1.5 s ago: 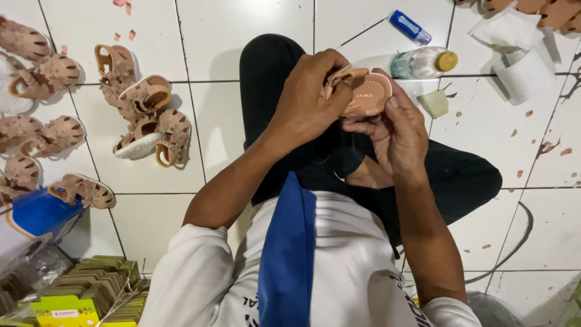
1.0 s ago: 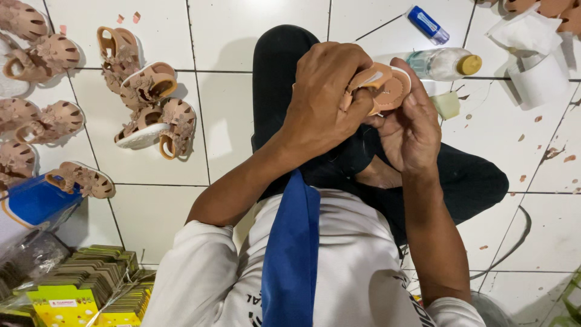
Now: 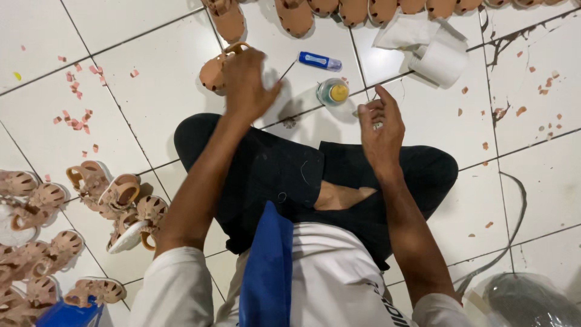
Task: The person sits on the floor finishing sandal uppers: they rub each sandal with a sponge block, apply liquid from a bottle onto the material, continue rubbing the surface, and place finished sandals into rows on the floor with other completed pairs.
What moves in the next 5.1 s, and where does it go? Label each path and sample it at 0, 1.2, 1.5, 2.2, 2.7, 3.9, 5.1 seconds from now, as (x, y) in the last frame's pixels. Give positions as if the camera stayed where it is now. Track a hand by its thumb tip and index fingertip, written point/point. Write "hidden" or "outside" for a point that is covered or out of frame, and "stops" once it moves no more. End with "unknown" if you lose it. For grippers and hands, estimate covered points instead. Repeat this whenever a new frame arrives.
clear plastic bottle: (332, 93) (336, 154) (321, 135) (318, 123) (303, 127) (322, 175) (318, 148)
yellow bottle cap: (339, 92) (355, 140) (362, 107) (378, 94) (379, 45) stops
pale yellow sponge block: (363, 113) (363, 113) (363, 113) (363, 113) (367, 110) (370, 122) (384, 120)
left hand: (287, 84)/(268, 62) (349, 170)/(337, 133) (356, 140)/(346, 95) (337, 134)/(323, 102) (324, 134)/(307, 109) (342, 171)/(349, 117) (347, 161)/(341, 120)
right hand: (357, 105)/(376, 79) (349, 146)/(347, 132) (356, 104)/(367, 103) (367, 103)/(370, 86) (357, 112)/(370, 89) (370, 124)/(373, 110) (384, 120)/(392, 100)

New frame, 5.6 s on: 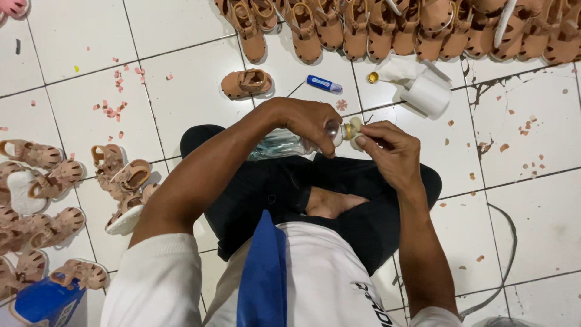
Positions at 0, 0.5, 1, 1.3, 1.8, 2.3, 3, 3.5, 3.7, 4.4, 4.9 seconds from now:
clear plastic bottle: (300, 140) (300, 145) (304, 131) (313, 136) (330, 135) (332, 135) (332, 136) (332, 137) (332, 137) (337, 137) (341, 137)
yellow bottle cap: (372, 77) (372, 77) (372, 77) (372, 77) (372, 77) (372, 77) (372, 77) (373, 88) (371, 106) (342, 135) (347, 135)
pale yellow sponge block: (357, 131) (359, 141) (357, 135) (368, 132) (368, 132) (387, 135) (341, 131) (306, 110) (316, 101) (349, 98) (350, 96)
left hand: (328, 156)/(327, 144) (329, 163)/(329, 152) (333, 154)/(325, 144) (340, 157)/(343, 139) (347, 154)/(347, 126) (350, 149)/(345, 106) (340, 138)/(342, 134) (306, 121)/(304, 123) (317, 109)/(317, 110) (346, 94)/(352, 96) (347, 94)/(350, 91)
right hand: (357, 139)/(358, 125) (361, 145)/(361, 129) (360, 134)/(359, 129) (369, 131)/(371, 123) (370, 131)/(368, 125) (391, 130)/(390, 125) (349, 134)/(352, 119) (362, 86)/(367, 71) (360, 110)/(369, 96) (340, 147)/(340, 127) (340, 150)/(350, 125)

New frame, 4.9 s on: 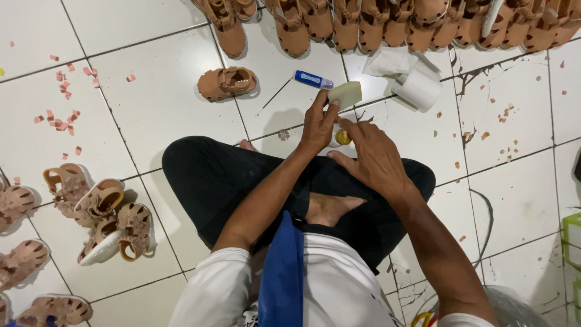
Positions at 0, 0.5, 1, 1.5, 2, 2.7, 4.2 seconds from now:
clear plastic bottle: (336, 138) (325, 137) (326, 157) (322, 179) (318, 177) (338, 167) (459, 123)
yellow bottle cap: (343, 137) (342, 138) (343, 149) (333, 171) (328, 168) (366, 165) (493, 120)
pale yellow sponge block: (345, 94) (343, 94) (360, 115) (337, 139) (336, 135) (337, 123) (355, 149)
left hand: (342, 93)/(343, 88) (336, 92)/(337, 89) (355, 113)/(350, 116) (332, 137)/(333, 142) (333, 133)/(334, 137) (332, 125)/(333, 126) (347, 156)/(341, 147)
right hand: (336, 153)/(346, 126) (329, 150)/(340, 123) (332, 155)/(354, 139) (318, 166)/(336, 171) (316, 163)/(327, 160) (351, 161)/(368, 156) (368, 150)/(375, 140)

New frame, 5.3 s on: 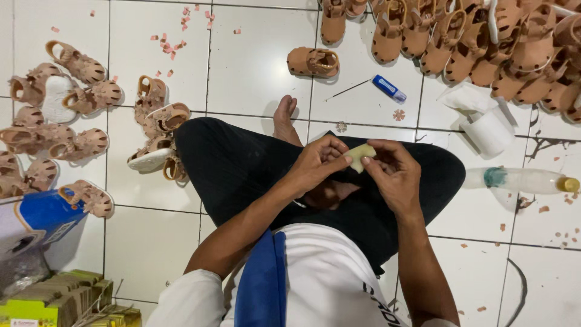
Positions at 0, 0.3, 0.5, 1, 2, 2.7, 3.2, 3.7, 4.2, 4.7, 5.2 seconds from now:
tan toddler sandal: (313, 63) (313, 63) (313, 63) (313, 63) (323, 77) (347, 114) (351, 118) (352, 123) (350, 126) (346, 127) (342, 132)
pale yellow sponge block: (360, 156) (384, 143) (395, 144) (392, 137) (392, 136) (395, 136) (379, 128) (387, 131) (383, 132) (383, 141) (370, 189)
left hand: (350, 158)/(349, 155) (375, 139)/(376, 143) (379, 143)/(383, 149) (326, 94)/(313, 114) (338, 76)/(313, 62) (361, 111)/(330, 100) (369, 119)/(336, 101) (362, 121)/(335, 105) (362, 123)/(334, 108) (359, 123)/(329, 111) (352, 128)/(326, 116)
right hand: (363, 159)/(370, 142) (377, 156)/(395, 144) (388, 149)/(403, 137) (388, 142)/(397, 130) (390, 141)/(397, 128) (390, 142)/(406, 123) (376, 131)/(383, 120) (383, 135)/(393, 121) (379, 136)/(389, 125) (378, 143)/(387, 130) (366, 192)/(371, 180)

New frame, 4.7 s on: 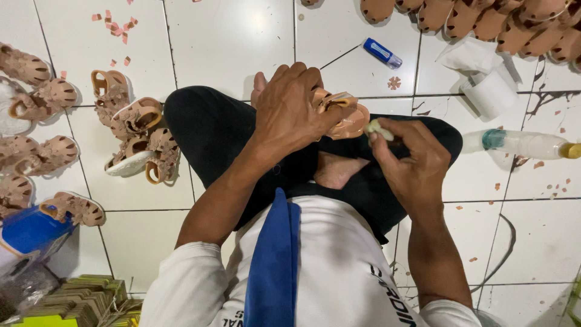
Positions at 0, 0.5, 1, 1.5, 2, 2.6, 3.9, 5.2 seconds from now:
tan toddler sandal: (336, 114) (332, 121) (342, 129) (330, 115) (327, 114) (278, 48) (247, 39) (247, 39)
tan toddler sandal: outside outside outside outside outside outside outside (347, 176)
pale yellow sponge block: (379, 130) (367, 180) (382, 147) (376, 154) (363, 113) (367, 155) (392, 146) (379, 124)
left hand: (350, 110)/(315, 95) (343, 116)/(312, 103) (343, 123)/(316, 107) (338, 115)/(327, 104) (335, 108)/(306, 99) (290, 44)/(258, 30) outside (361, 165)/(353, 166)
right hand: (373, 133)/(382, 118) (362, 184)/(367, 171) (378, 152)/(390, 138) (372, 158)/(378, 140) (360, 119)/(367, 106) (363, 159)/(366, 147) (389, 148)/(392, 138) (384, 123)/(383, 117)

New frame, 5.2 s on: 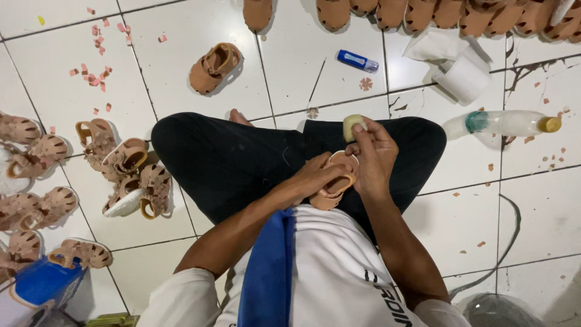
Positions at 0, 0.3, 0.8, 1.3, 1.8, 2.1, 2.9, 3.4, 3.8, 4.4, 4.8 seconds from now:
tan toddler sandal: (215, 68) (215, 68) (215, 68) (215, 68) (215, 68) (215, 68) (215, 68) (215, 68) (217, 64) (287, 102) (289, 123)
tan toddler sandal: (333, 182) (327, 164) (316, 144) (315, 148) (316, 152) (315, 151) (313, 147) (342, 110) (348, 95) (349, 107) (331, 124)
pale yellow sponge block: (353, 127) (368, 112) (358, 120) (363, 136) (368, 141) (345, 143) (354, 167) (356, 131) (358, 106) (360, 65) (327, 81)
left hand: (345, 170)/(339, 170) (332, 159)/(329, 152) (326, 138)/(324, 125) (326, 145)/(325, 133) (325, 148)/(325, 137) (323, 147)/(323, 135) (298, 114)/(318, 121) (333, 115)/(328, 91) (224, 79)/(196, 39) (273, 122)/(273, 83) (267, 139)/(272, 111)
right hand: (358, 126)/(356, 119) (372, 113)/(371, 103) (357, 127)/(363, 111) (362, 143)/(363, 128) (366, 149)/(367, 135) (350, 151)/(348, 137) (358, 173)/(356, 158) (359, 88)/(355, 82) (364, 65)/(358, 59) (355, 58)/(359, 54) (320, 77)/(328, 67)

